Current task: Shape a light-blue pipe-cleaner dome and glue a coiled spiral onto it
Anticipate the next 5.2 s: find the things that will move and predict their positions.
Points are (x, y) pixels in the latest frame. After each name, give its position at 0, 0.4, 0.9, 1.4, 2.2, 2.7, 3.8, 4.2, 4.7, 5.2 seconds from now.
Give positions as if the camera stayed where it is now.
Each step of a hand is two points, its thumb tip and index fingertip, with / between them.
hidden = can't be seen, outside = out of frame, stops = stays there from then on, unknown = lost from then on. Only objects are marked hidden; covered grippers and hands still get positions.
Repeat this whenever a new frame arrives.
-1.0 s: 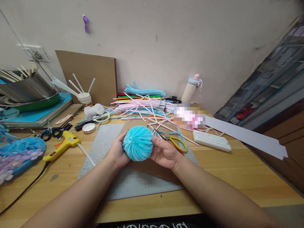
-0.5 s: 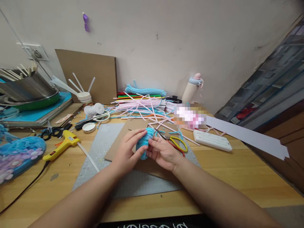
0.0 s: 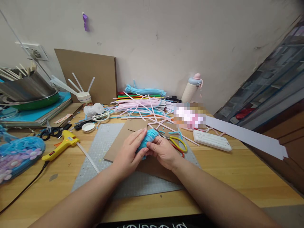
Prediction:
light-blue pipe-cleaner dome: (148, 142) (151, 149) (146, 142) (145, 149) (143, 152) (157, 150) (148, 149) (148, 150) (148, 154) (142, 156)
left hand: (147, 149)/(149, 131) (148, 152)/(149, 132) (140, 141)/(141, 137) (139, 142)/(142, 142) (137, 141)/(141, 143) (142, 149)/(148, 146) (150, 165)/(150, 166) (154, 172)/(152, 165) (154, 176)/(153, 162) (149, 175)/(151, 168)
right hand: (147, 143)/(145, 143) (147, 140)/(147, 152) (157, 136)/(159, 123) (143, 149)/(147, 131) (141, 152)/(145, 134) (157, 129)/(150, 134) (161, 128)/(156, 129) (160, 132)/(156, 128) (147, 160)/(141, 143) (141, 172)/(131, 152)

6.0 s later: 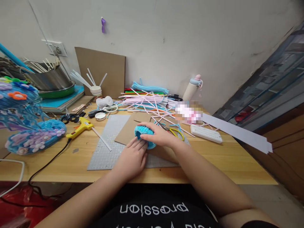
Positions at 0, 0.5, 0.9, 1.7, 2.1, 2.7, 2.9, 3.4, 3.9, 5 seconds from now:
light-blue pipe-cleaner dome: (144, 136) (142, 137) (142, 137) (139, 136) (137, 136) (146, 134) (147, 135) (147, 138) (148, 135) (149, 132)
left hand: (146, 153)/(150, 143) (143, 152)/(146, 149) (141, 154)/(144, 145) (135, 152)/(140, 140) (134, 153)/(139, 147) (142, 154)/(152, 140) (147, 155)/(152, 143) (149, 158)/(151, 146) (137, 143)/(138, 138) (153, 152)/(153, 141)
right hand: (141, 136)/(136, 125) (141, 144)/(137, 125) (136, 130)/(137, 123) (137, 130)/(134, 120) (132, 145)/(131, 123) (144, 128)/(134, 125) (142, 130)/(134, 125) (157, 126)/(153, 121) (153, 135)/(152, 123) (156, 135)/(156, 126)

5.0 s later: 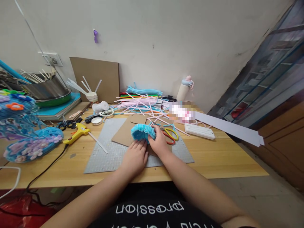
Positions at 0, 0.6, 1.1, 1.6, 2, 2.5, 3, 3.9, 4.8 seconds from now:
light-blue pipe-cleaner dome: (143, 133) (141, 137) (144, 133) (136, 122) (131, 124) (141, 128) (142, 130) (144, 132) (142, 134)
left hand: (148, 152)/(148, 142) (147, 154)/(147, 149) (142, 149)/(146, 145) (128, 117)/(139, 116) (119, 120)/(127, 116) (130, 122)/(136, 120) (135, 123)/(140, 122) (136, 124)/(139, 123) (136, 128)/(138, 127)
right hand: (150, 136)/(150, 127) (144, 142)/(146, 127) (152, 128)/(151, 123) (160, 113)/(153, 112) (139, 141)/(133, 136) (154, 119)/(146, 117) (159, 118)/(151, 119) (153, 121)/(146, 122) (145, 126)/(144, 121)

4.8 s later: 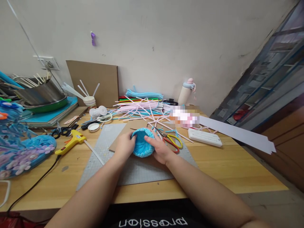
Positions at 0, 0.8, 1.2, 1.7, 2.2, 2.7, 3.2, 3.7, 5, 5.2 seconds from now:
light-blue pipe-cleaner dome: (143, 142) (144, 141) (145, 142) (146, 136) (148, 135) (155, 135) (150, 137) (144, 134) (147, 144) (147, 145)
left hand: (136, 135)/(138, 135) (138, 136)/(139, 141) (138, 139)/(138, 144) (137, 133)/(139, 132) (136, 128)/(147, 130) (138, 130)/(144, 126) (143, 133)/(148, 132) (139, 130)/(143, 126) unknown
right hand: (146, 135)/(145, 128) (148, 135)/(145, 127) (148, 134)/(144, 129) (151, 131)/(149, 126) (160, 124)/(156, 126) (163, 124)/(151, 125) (159, 127)/(155, 128) (152, 135)/(150, 122) (159, 127)/(156, 119) (159, 126)/(157, 119)

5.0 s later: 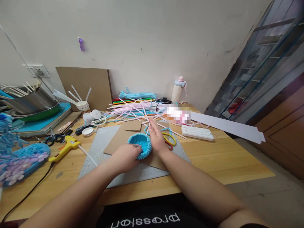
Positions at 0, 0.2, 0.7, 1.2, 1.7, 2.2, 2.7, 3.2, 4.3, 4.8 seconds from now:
light-blue pipe-cleaner dome: (140, 144) (140, 145) (142, 144) (143, 144) (142, 144) (140, 146) (136, 134) (135, 137) (133, 139) (129, 141)
right hand: (150, 126)/(147, 119) (150, 126)/(148, 119) (151, 125)/(149, 119) (152, 124)/(150, 118) (152, 126)/(150, 119) (150, 128)/(147, 124) (147, 126)/(140, 127) (140, 134)/(138, 128) (141, 133)/(135, 133) (143, 145)/(136, 137)

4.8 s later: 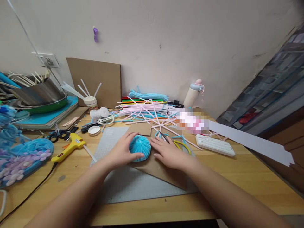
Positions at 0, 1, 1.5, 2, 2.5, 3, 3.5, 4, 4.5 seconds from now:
light-blue pipe-cleaner dome: (140, 148) (139, 148) (139, 148) (138, 149) (138, 149) (135, 148) (133, 152) stops
left hand: (143, 153)/(139, 133) (138, 156)/(142, 139) (138, 154)/(139, 144) (135, 155)/(139, 147) (136, 155)/(138, 148) (118, 136)/(119, 128) (115, 137)/(118, 129) stops
right hand: (155, 153)/(148, 142) (153, 150)/(148, 143) (151, 151)/(148, 144) (151, 152)/(147, 145) (151, 152)/(147, 145) (144, 152)/(137, 137) (139, 157)/(129, 148) (138, 155)/(129, 144) (142, 152)/(135, 146)

